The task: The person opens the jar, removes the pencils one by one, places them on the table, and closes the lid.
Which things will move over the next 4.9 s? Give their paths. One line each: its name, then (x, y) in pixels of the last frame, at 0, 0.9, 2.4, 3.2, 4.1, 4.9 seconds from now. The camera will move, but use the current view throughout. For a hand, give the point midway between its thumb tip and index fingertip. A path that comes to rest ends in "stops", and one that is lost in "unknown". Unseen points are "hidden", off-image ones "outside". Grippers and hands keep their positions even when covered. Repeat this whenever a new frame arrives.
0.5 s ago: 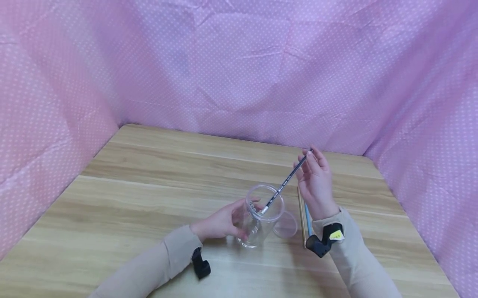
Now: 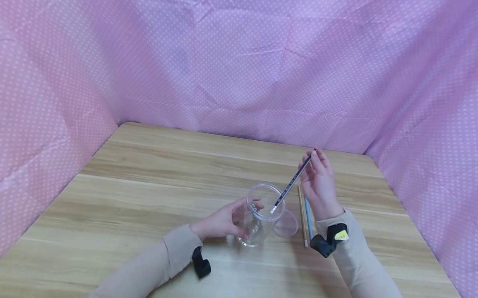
black striped pencil: (293, 181) (301, 198) (347, 210) (348, 213) (339, 214) (338, 216)
right hand: (314, 149) (310, 161) (338, 178) (340, 183) (326, 188) (326, 191)

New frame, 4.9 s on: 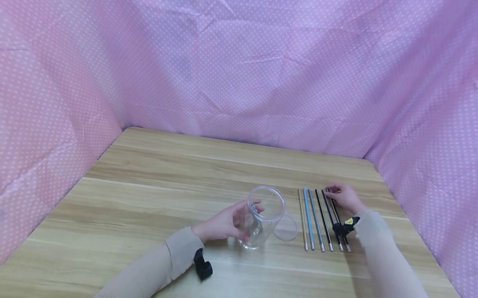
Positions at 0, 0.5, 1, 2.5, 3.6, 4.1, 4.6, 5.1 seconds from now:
right hand: (326, 194) (327, 194) (328, 193) (290, 193) (279, 195) (267, 203) (256, 216) (255, 220)

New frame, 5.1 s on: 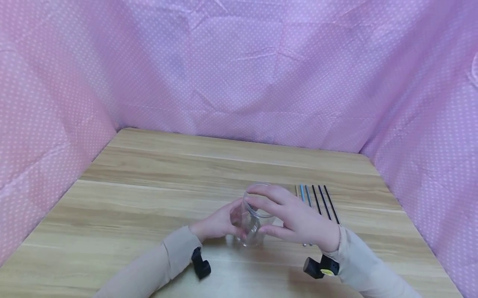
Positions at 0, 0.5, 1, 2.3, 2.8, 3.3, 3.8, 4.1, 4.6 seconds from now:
teal striped pencil: hidden hidden hidden (256, 216) (256, 217) (255, 217) (256, 216) (257, 211) (261, 202)
right hand: (250, 217) (248, 217) (249, 216) (257, 203) (254, 207) (253, 208) (253, 203) (256, 195) (265, 175)

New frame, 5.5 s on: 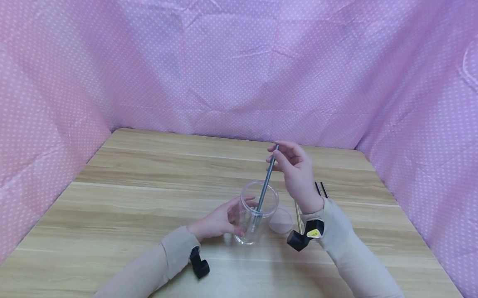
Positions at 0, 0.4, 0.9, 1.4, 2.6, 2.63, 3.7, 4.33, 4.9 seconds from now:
teal striped pencil: (266, 184) (266, 181) (265, 183) (273, 171) (313, 170) (316, 170) (348, 204) (341, 205) (337, 207)
right hand: (274, 148) (272, 146) (267, 154) (283, 136) (313, 143) (315, 144) (338, 177) (331, 183) (327, 187)

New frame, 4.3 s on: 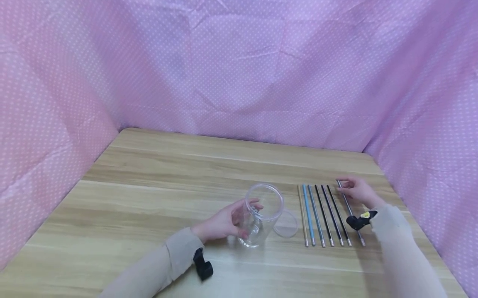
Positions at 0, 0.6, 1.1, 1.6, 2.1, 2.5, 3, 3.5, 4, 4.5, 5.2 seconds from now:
teal striped pencil: (351, 213) (346, 215) (345, 216) (346, 218) (341, 214) stops
right hand: (338, 187) (334, 190) (333, 192) (334, 192) (337, 181) (322, 179) (291, 187) (282, 187) (260, 210) (254, 217) (254, 219)

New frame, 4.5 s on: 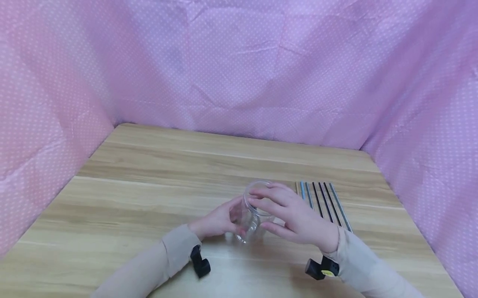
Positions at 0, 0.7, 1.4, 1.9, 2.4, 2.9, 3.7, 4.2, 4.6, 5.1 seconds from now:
yellow pencil: hidden hidden (255, 213) (254, 214) (255, 215) (256, 214) (266, 199) (265, 196) (273, 186) (278, 178)
right hand: (252, 215) (252, 216) (257, 206) (253, 201) (255, 203) (254, 199) (269, 170) (272, 167) (284, 156) (299, 146)

